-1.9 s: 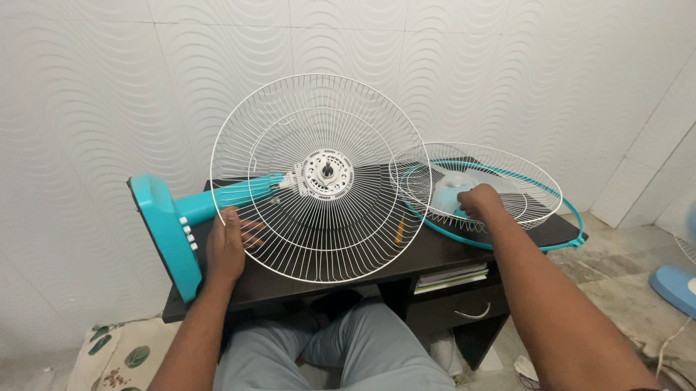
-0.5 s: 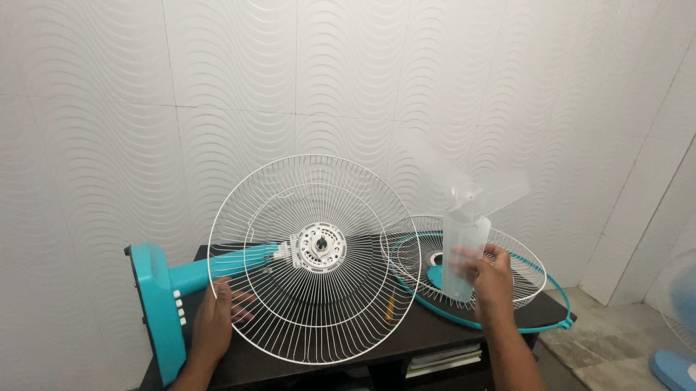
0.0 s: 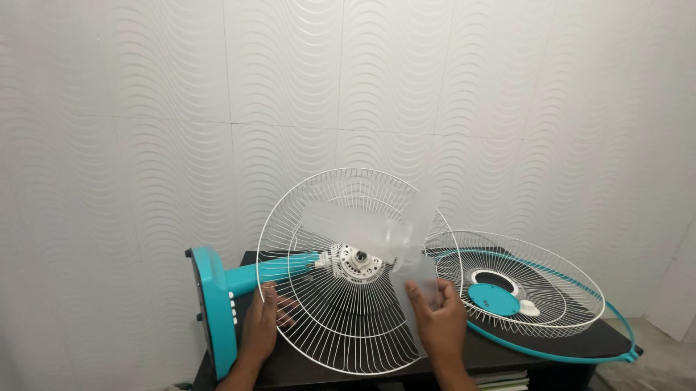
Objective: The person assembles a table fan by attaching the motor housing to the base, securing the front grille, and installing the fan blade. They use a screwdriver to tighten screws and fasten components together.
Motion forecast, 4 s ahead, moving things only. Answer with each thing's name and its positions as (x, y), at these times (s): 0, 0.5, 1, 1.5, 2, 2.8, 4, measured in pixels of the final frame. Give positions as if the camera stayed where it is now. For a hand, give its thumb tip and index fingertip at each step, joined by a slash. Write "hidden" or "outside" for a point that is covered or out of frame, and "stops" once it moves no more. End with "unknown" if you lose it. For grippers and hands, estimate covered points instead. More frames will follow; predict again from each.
translucent three-blade fan propeller: (401, 238) (363, 248) (368, 250) (362, 254) (365, 245) stops
right hand: (408, 284)/(424, 285) (381, 289)/(394, 282) (384, 296)/(393, 291) (383, 301)/(393, 293) (383, 291)/(395, 283) (394, 283)/(407, 261) (419, 277)/(368, 305)

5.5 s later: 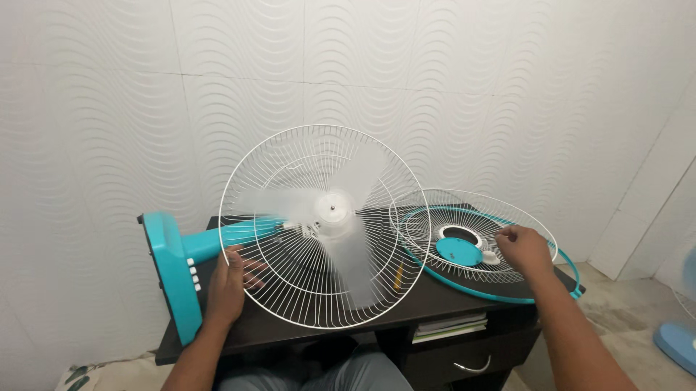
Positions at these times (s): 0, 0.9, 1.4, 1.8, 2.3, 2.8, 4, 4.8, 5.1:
white blade cap nut: (490, 257) (490, 256) (492, 246) (467, 217) (325, 199) (314, 195) (299, 211) stops
right hand: (500, 237)/(501, 233) (491, 259)/(487, 248) (493, 248)/(500, 236) (470, 217)/(479, 209) (346, 201)/(343, 185) (342, 197)/(339, 183) (331, 218)/(328, 200) (324, 217)/(332, 197) (333, 214)/(318, 198)

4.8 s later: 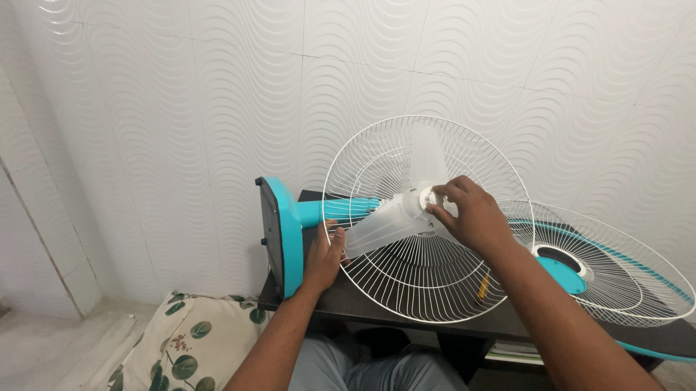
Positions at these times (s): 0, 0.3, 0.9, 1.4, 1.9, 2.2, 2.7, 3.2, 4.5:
right hand: (427, 212)/(437, 194) (436, 211)/(424, 191) (434, 210)/(425, 196) (427, 213)/(423, 190) (432, 210)/(425, 192) (426, 206)/(434, 190) (427, 204)/(438, 191) (428, 225)/(423, 209) (432, 220)/(433, 207)

